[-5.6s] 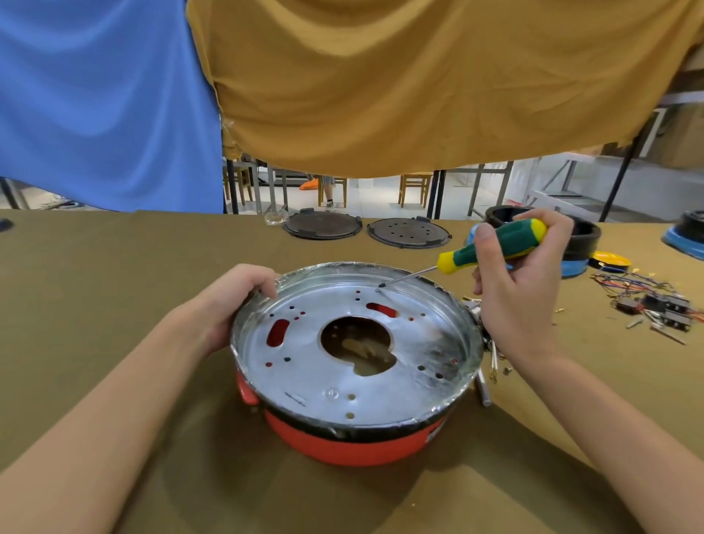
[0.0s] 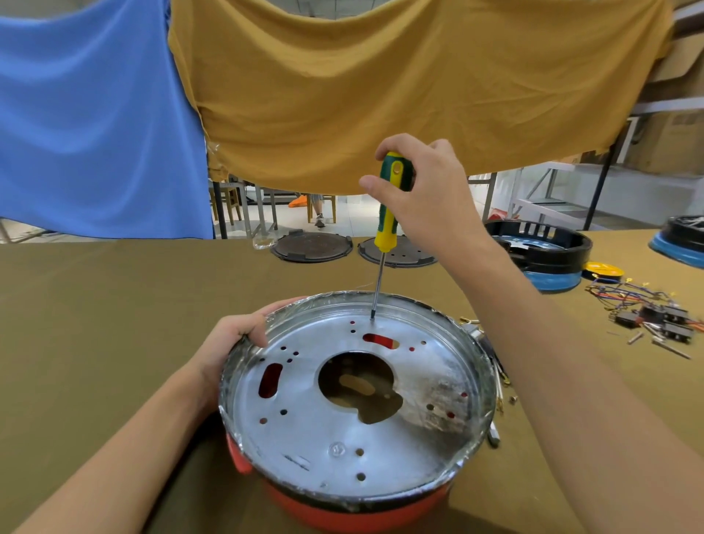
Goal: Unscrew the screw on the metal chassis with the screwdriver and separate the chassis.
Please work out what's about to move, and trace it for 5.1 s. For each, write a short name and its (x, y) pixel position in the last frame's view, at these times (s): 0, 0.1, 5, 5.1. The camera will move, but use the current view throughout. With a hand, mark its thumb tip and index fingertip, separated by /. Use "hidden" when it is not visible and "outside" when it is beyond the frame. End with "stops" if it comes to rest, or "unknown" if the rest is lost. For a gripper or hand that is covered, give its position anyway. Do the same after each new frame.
right hand: (359, 172)/(371, 151) (376, 171)/(377, 141) (401, 161)/(393, 145) (377, 164)/(379, 151)

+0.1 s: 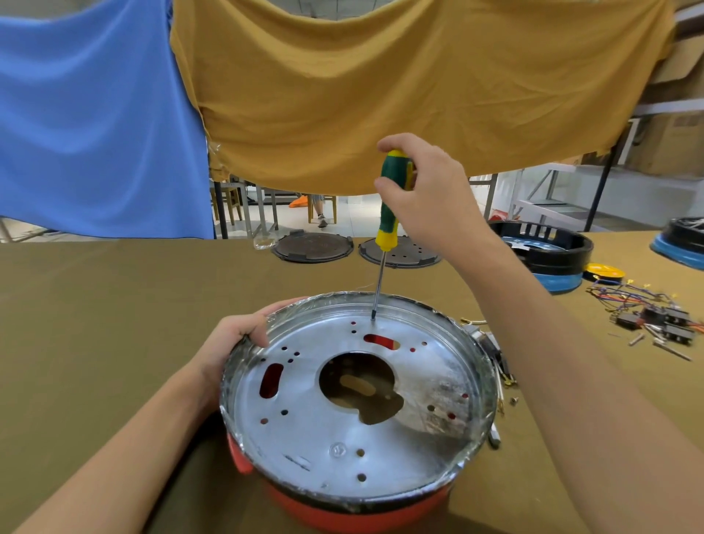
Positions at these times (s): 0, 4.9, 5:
right hand: (378, 172)/(378, 142) (403, 162)/(395, 146) (379, 164)/(381, 152)

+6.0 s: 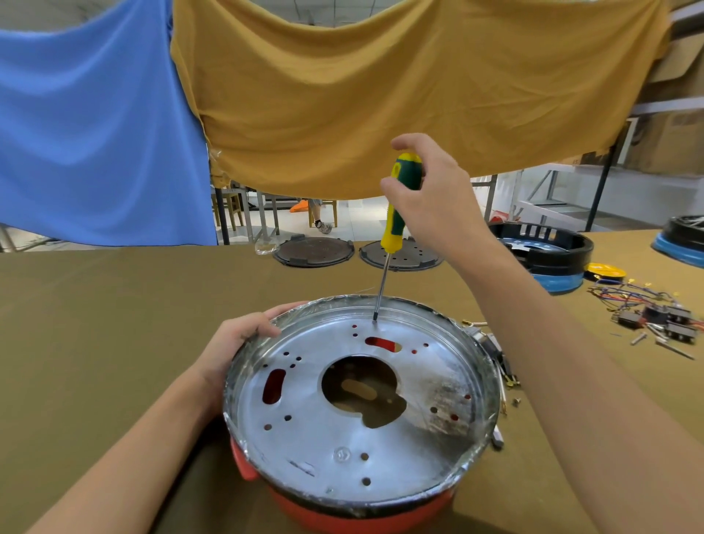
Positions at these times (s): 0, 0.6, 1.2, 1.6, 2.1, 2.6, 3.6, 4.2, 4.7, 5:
left hand: (282, 336)/(317, 310) (284, 333)/(317, 312) (329, 309)/(337, 295) (373, 316)/(365, 321) (376, 316)/(357, 320) (377, 316)/(361, 325) (378, 322)/(375, 318) stops
right hand: (388, 171)/(390, 142) (377, 174)/(384, 158) (398, 175)/(398, 143) (407, 171)/(397, 139) (405, 156)/(400, 141) (377, 175)/(386, 153) (386, 173)/(385, 143) (372, 169)/(372, 161) (393, 166)/(383, 140) (383, 167)/(377, 139)

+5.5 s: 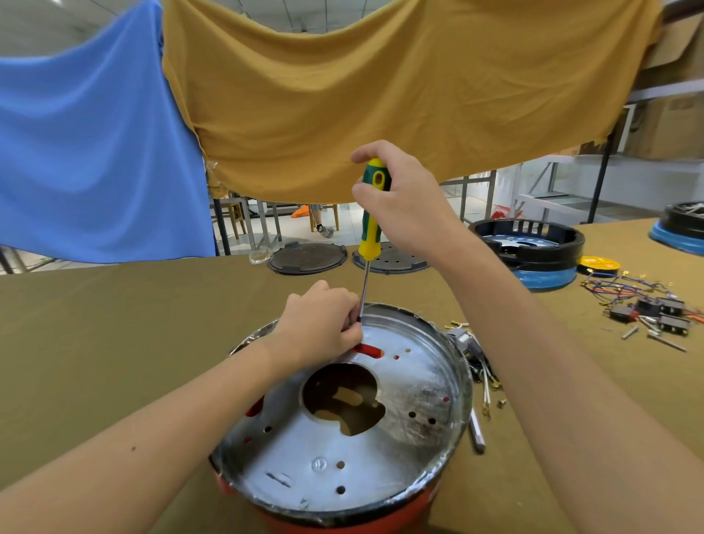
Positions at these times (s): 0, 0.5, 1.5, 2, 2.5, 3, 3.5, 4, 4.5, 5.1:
green and yellow screwdriver: (371, 229) (363, 228) (356, 215) (406, 210) (379, 272) (311, 246) (343, 228) (502, 292) (487, 314) (485, 295)
round metal chassis with red base: (341, 415) (342, 415) (343, 414) (340, 413) (340, 413) (340, 413) (340, 413) (315, 407) (314, 412) (336, 387)
small silver screw: hidden hidden hidden hidden hidden (266, 264) (308, 251) hidden hidden hidden
left hand: (361, 318)/(350, 323) (360, 313)/(347, 318) (361, 305)/(346, 317) (318, 289)/(322, 293) (279, 274)/(293, 278) (262, 265)/(277, 265) (288, 282)/(292, 286) (250, 335)/(275, 297) (252, 337)/(286, 304) (248, 327)/(280, 278)
right hand: (362, 182)/(350, 157) (334, 181)/(350, 167) (348, 171)/(343, 132) (422, 161)/(438, 159) (326, 212)/(337, 213) (267, 276)/(271, 257) (306, 244)/(305, 247) (452, 319)/(449, 311) (458, 349)/(455, 344) (402, 308)/(407, 300)

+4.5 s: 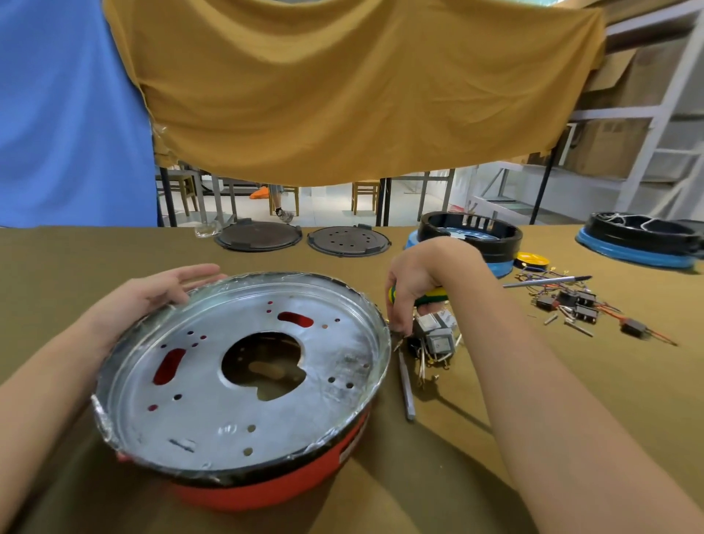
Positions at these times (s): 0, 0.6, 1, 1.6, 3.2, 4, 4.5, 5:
green and yellow screwdriver: (429, 295) (428, 275) (431, 291) (394, 268) (385, 195) (367, 220) (354, 218) (339, 210)
round metal chassis with red base: (251, 385) (274, 359) (287, 385) (267, 348) (236, 359) (241, 361) stops
left hand: (188, 307)/(229, 276) (182, 295)/(222, 246) (201, 307)/(243, 273) (196, 266)/(206, 285) (159, 292)/(166, 298) (168, 306)/(172, 309) (169, 302)/(173, 308) (169, 301)/(177, 300)
right hand: (399, 327)/(398, 323) (348, 283)/(354, 278) (366, 312)/(379, 309) (300, 230)/(331, 246) (377, 90)/(393, 116) (371, 138)/(380, 161) (345, 133)/(355, 157) (324, 146)/(322, 146)

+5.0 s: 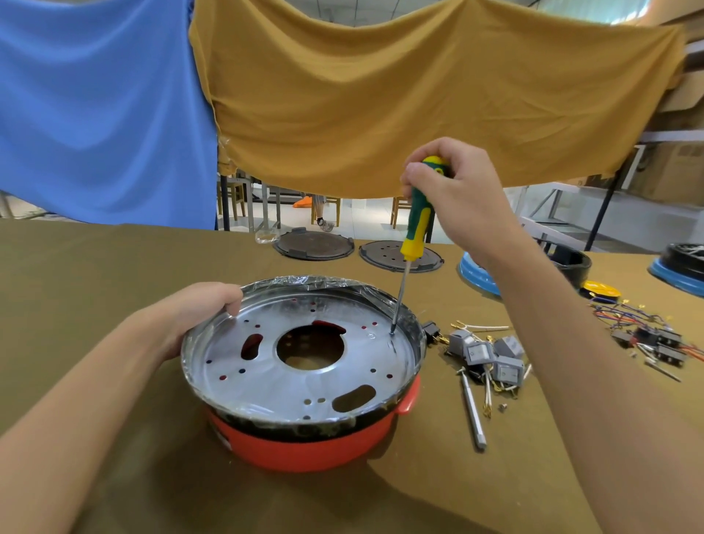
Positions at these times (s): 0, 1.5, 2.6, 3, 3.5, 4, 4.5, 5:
left hand: (242, 303)/(248, 302) (244, 307)/(248, 306) (240, 314)/(236, 318) (240, 311)/(236, 314) (234, 321)/(232, 312) (236, 322)/(237, 312) stops
right hand: (408, 167)/(406, 166) (405, 181)/(416, 184) (407, 184)/(407, 174) (414, 190)/(413, 167) (414, 175)/(413, 157) (423, 169)/(416, 153) (410, 179)/(412, 153) (417, 167)/(415, 156)

